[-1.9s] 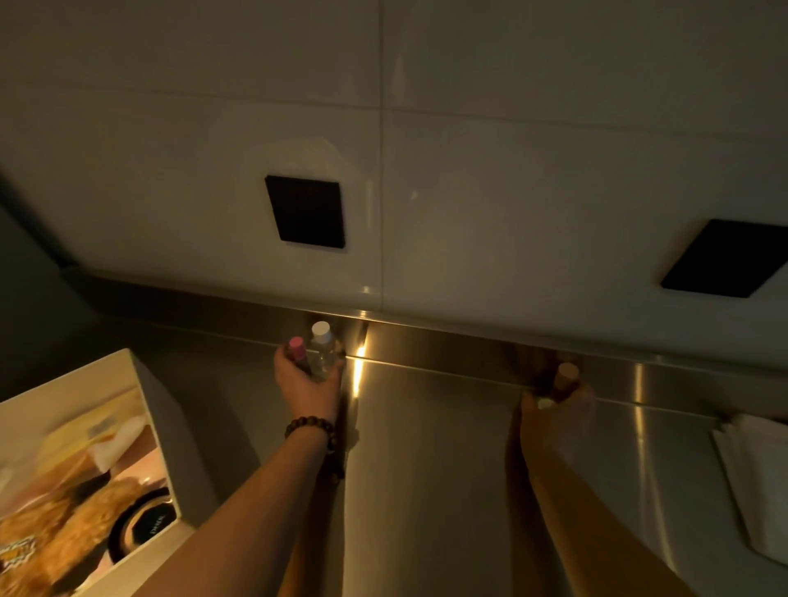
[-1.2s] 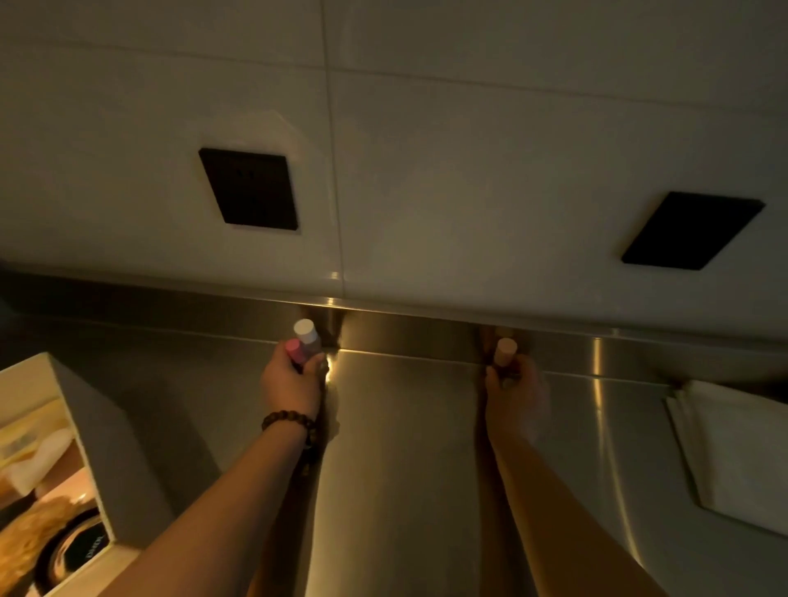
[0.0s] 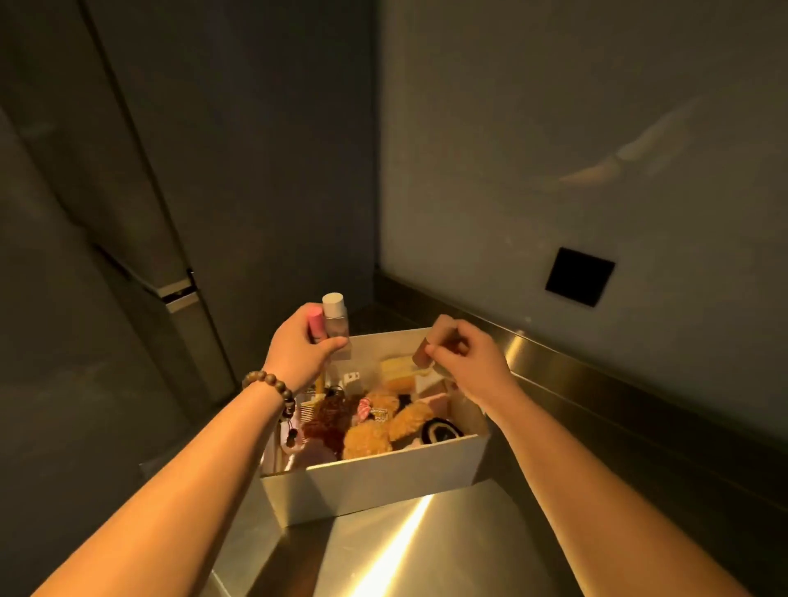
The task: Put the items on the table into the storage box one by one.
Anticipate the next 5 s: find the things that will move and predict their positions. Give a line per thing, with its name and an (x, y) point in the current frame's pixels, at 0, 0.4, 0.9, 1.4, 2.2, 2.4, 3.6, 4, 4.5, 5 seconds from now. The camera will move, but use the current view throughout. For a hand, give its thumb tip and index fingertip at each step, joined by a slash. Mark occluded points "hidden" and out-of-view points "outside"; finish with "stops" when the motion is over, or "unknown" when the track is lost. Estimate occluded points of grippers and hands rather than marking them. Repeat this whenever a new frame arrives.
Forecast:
pink-capped lip gloss tube: (318, 329) (248, 337) (254, 332) (258, 334) (262, 337) (267, 337) (232, 341) (249, 342) (284, 351) (283, 433)
clear bottle with white cap: (336, 324) (269, 332) (273, 329) (278, 332) (283, 334) (289, 335) (291, 364) (286, 380) stops
beige cosmetic tube: (433, 341) (357, 352) (338, 367) (333, 376) stops
small white oval case: (443, 367) hidden hidden hidden (353, 384) stops
left hand: (344, 338)/(332, 324) (278, 343)/(268, 326) (282, 339)/(273, 321) (285, 341)/(277, 321) (290, 343)/(281, 322) (294, 345)/(287, 325) (253, 347)/(241, 326) (258, 350)/(251, 323) (294, 365)/(292, 342) (271, 415)/(269, 384)
right hand: (426, 345)/(431, 333) (350, 358)/(353, 342) (329, 369)/(333, 364) (329, 362)/(346, 366) (351, 365)/(351, 363) (324, 328)/(324, 320) (289, 354)/(289, 341) (286, 348)/(282, 329) (276, 347)/(272, 334) (274, 434)/(269, 427)

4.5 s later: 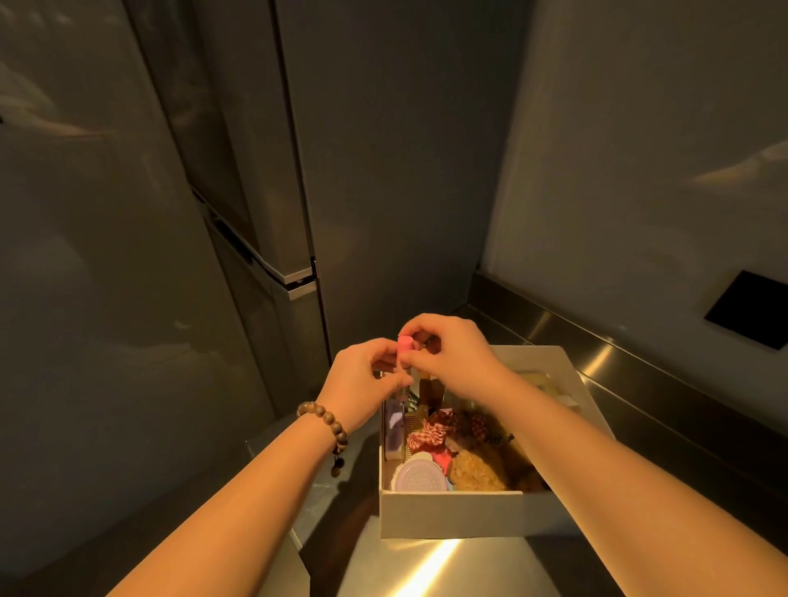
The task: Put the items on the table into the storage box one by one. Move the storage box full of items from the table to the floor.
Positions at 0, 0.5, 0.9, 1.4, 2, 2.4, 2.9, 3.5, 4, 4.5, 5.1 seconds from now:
pink-capped lip gloss tube: (405, 357) (394, 442) (391, 453) hidden hidden hidden hidden hidden hidden hidden hidden
white storage box: (490, 443) (490, 443) (490, 443) (492, 442) (498, 449) (508, 501) outside outside (38, 551) (94, 479) (162, 523)
left hand: (413, 373)/(413, 348) (382, 421)/(378, 385) (379, 419)/(388, 405) (417, 395)/(383, 360) (419, 421)/(388, 368) (414, 472)/(378, 405) outside/(264, 523) outside outside (28, 502)/outside (128, 545)/(102, 528)
right hand: (398, 351)/(395, 337) (385, 442)/(381, 434) (395, 441)/(390, 406) (542, 414)/(555, 369) (560, 426)/(568, 378) (573, 472)/(598, 429) outside/(510, 530) outside/(183, 572) (123, 490)/(146, 428) (152, 455)/(154, 411) (192, 502)/(199, 470)

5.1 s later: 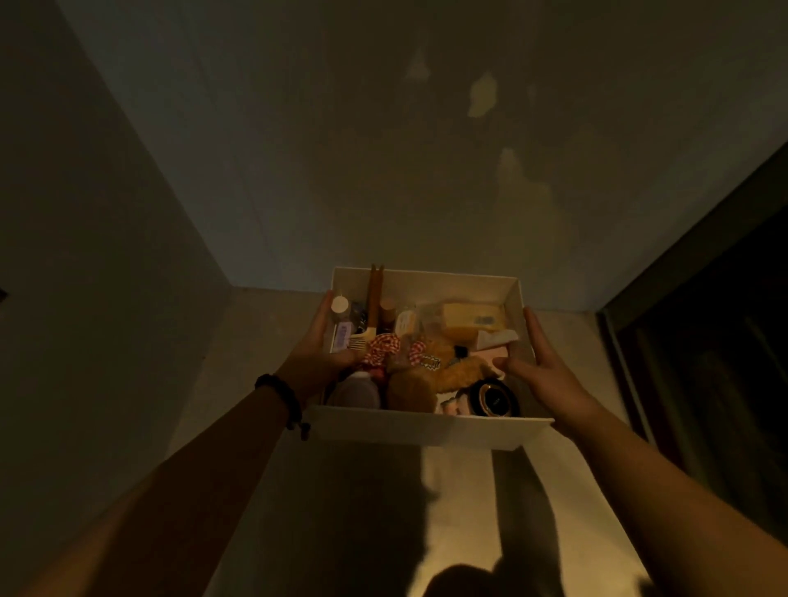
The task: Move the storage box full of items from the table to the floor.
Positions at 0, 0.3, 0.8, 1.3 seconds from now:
white storage box: (427, 357) (423, 346) (419, 329) (420, 327)
left hand: (364, 353)/(339, 290) (371, 332)/(346, 290) (369, 310)/(346, 278) (388, 377)/(346, 331)
right hand: (495, 360)/(525, 306) (479, 342)/(506, 301) (466, 324)/(496, 289) (450, 381)/(504, 325)

